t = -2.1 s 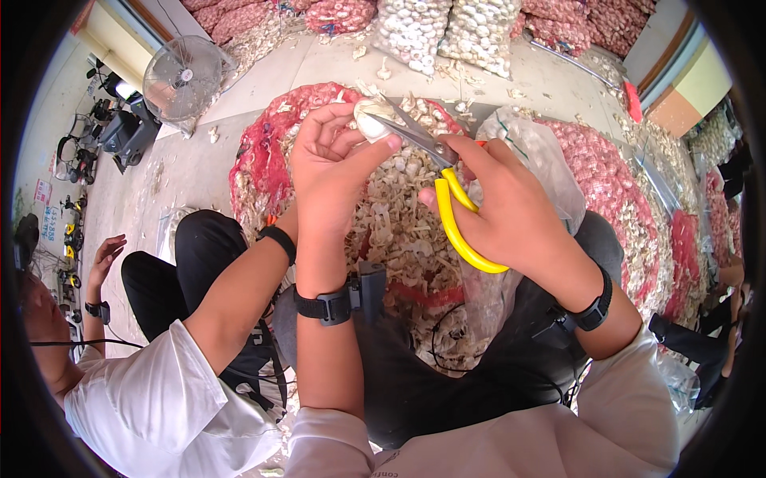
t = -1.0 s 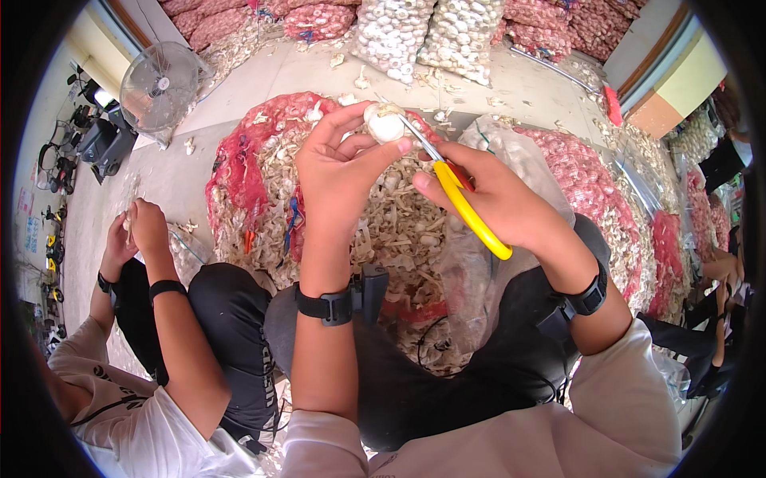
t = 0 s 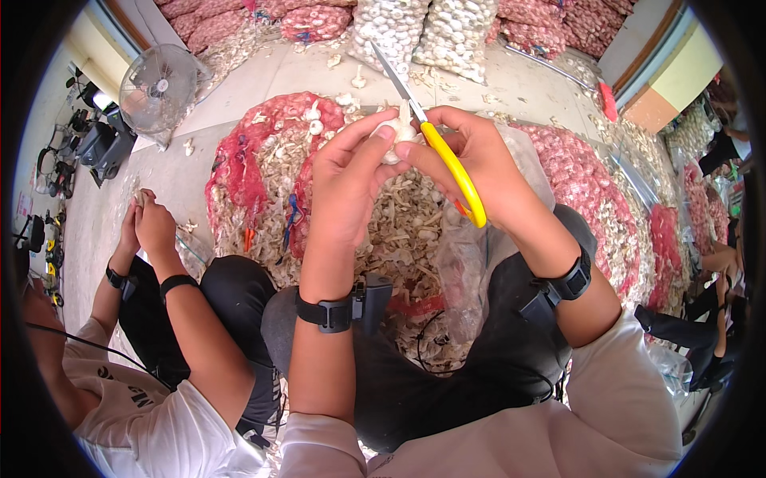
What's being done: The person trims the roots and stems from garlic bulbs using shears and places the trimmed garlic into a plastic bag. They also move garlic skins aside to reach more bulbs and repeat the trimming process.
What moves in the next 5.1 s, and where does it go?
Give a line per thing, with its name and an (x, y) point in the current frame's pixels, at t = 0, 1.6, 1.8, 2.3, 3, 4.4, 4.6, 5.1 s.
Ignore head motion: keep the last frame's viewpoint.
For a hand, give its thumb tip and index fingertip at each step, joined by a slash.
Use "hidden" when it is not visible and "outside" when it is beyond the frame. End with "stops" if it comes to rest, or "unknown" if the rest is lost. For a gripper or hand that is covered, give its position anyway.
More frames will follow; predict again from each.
shears with yellow and orange handles: (427, 127) (443, 149) (458, 149) (454, 147) (455, 107) (470, 89) (469, 93) (466, 104)
white garlic bulb: (394, 137) (396, 152) (410, 151) (385, 129) (400, 134) (422, 119) (421, 138) (437, 118)
left hand: (384, 133)/(393, 112) (408, 195)/(388, 141) (411, 179)/(399, 134) (391, 145)/(383, 115) (372, 115)/(390, 105) (394, 145)/(382, 120) (415, 146)/(407, 114) (397, 135)/(399, 119)
right hand: (400, 152)/(412, 144) (409, 169)/(421, 164) (420, 169)/(425, 164) (426, 166)/(424, 155) (420, 125)/(432, 123) (438, 104)/(447, 91) (426, 125)/(443, 95) (452, 99)/(445, 105)

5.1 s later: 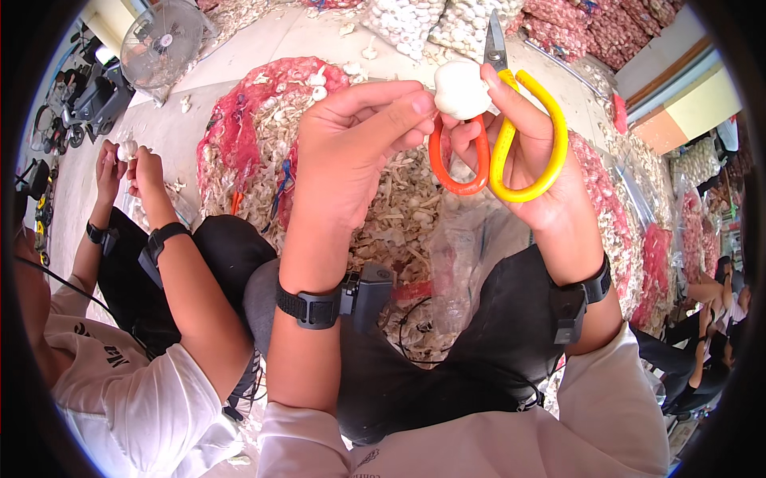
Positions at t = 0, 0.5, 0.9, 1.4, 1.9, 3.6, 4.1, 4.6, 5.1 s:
shears with yellow and orange handles: (497, 81) (514, 72) (524, 71) (482, 81) (503, 81) (485, 124) (561, 183) (601, 168) (620, 152)
white garlic bulb: (462, 91) (447, 109) (448, 109) (407, 79) (435, 104) (418, 108) (506, 255) (473, 214) (413, 153)
clear plastic zip bag of garlic: (479, 221) (479, 221) (479, 221) (479, 221) (479, 221) (479, 221) (479, 221) (492, 232) (489, 220)
left hand: (415, 103)/(418, 86) (454, 134)/(446, 85) (445, 122)/(446, 89) (389, 91)/(411, 64) (411, 109)/(413, 82) (409, 88)/(417, 92) (522, 275)/(511, 254) (496, 231)/(490, 226) (454, 162)/(447, 165)
right hand: (484, 72)/(473, 78) (464, 94)/(483, 69) (473, 82)/(490, 68) (441, 104)/(460, 84) (447, 116)/(470, 81) (443, 98)/(454, 86) (550, 122)/(560, 109) (555, 177)/(599, 148) (556, 176)/(616, 129)

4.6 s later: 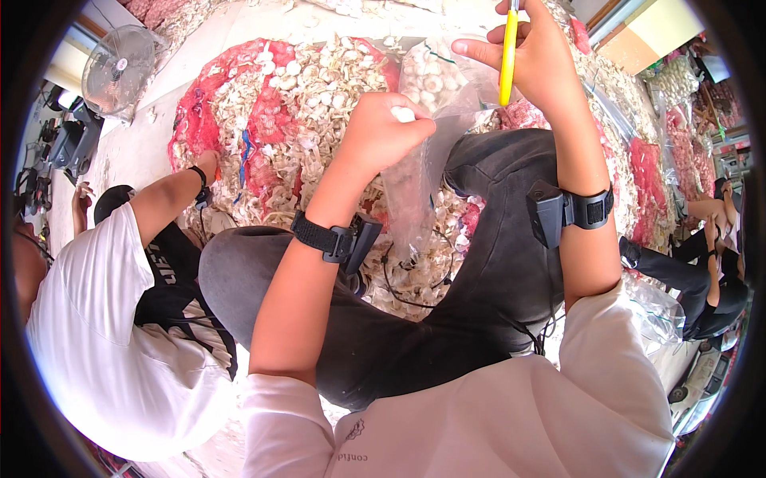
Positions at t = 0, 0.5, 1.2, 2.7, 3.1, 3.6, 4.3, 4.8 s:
shears with yellow and orange handles: (511, 26) outside (412, 7) outside outside outside (369, 103) (402, 137)
white garlic bulb: (402, 115) (315, 63) (292, 52) hidden hidden hidden hidden hidden
clear plastic zip bag of garlic: (429, 129) (413, 110) (380, 106) (427, 99) (415, 108) (437, 112) (430, 106) (430, 106)
left hand: (430, 125)/(425, 125) (354, 60)/(352, 67) (310, 52)/(300, 55) (419, 33)/(435, 18) (415, 57)/(412, 63) (386, 66)/(385, 86) (135, 96)/(141, 109) (165, 87)/(168, 99)
right hand: (460, 44)/(505, 13) (440, 28)/outside (418, 17)/outside outside outside outside (369, 116)/(365, 93) (399, 150)/(397, 138)

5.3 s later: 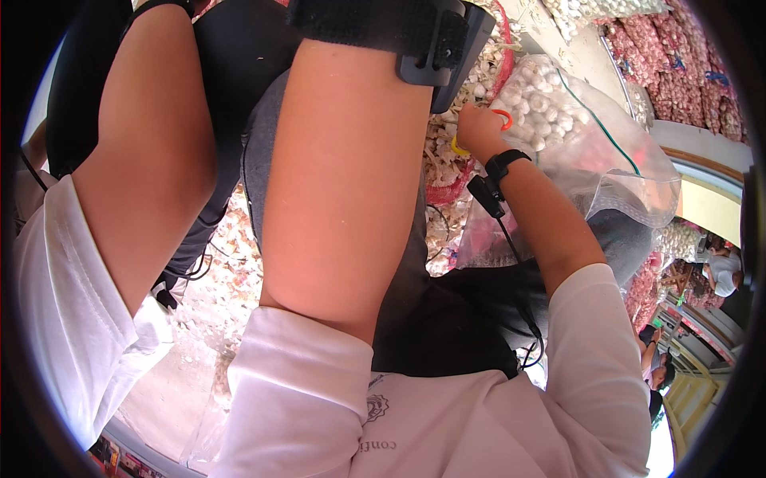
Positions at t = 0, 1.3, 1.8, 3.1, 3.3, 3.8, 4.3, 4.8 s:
shears with yellow and orange handles: (472, 123) (630, 70) (610, 49) (620, 34) (597, 39) (620, 40) (664, 82) (663, 92)
white garlic bulb: hidden outside outside outside outside outside (636, 47) (641, 62)
right hand: (466, 128)/(472, 117) (600, 79)/(624, 51) (594, 59)/(597, 39) (586, 40)/(599, 36) (575, 50)/(567, 22) (582, 34)/(605, 15) (647, 74)/(645, 54) (654, 90)/(637, 64)

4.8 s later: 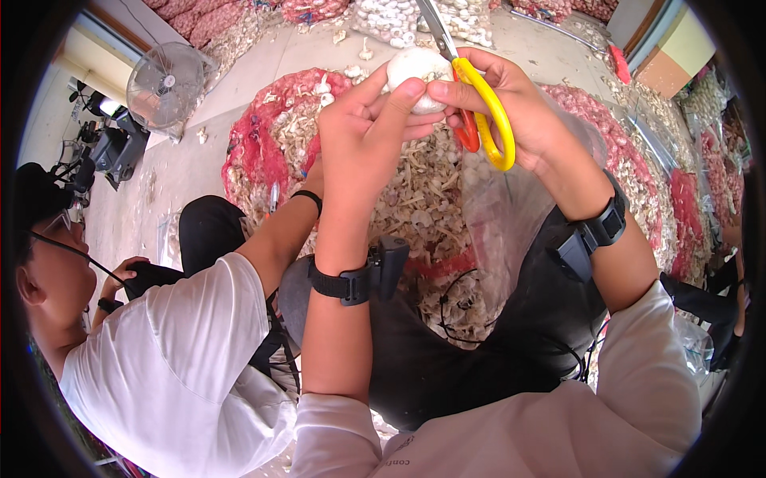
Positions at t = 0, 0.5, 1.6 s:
shears with yellow and orange handles: (458, 66) (454, 88) (440, 48)
white garlic bulb: (419, 79) (419, 109) (405, 79)
left hand: (415, 83)/(413, 63) (417, 109)/(406, 84) (401, 80)/(395, 67)
right hand: (431, 91)/(436, 70) (429, 120)/(433, 87) (410, 68)/(422, 53)

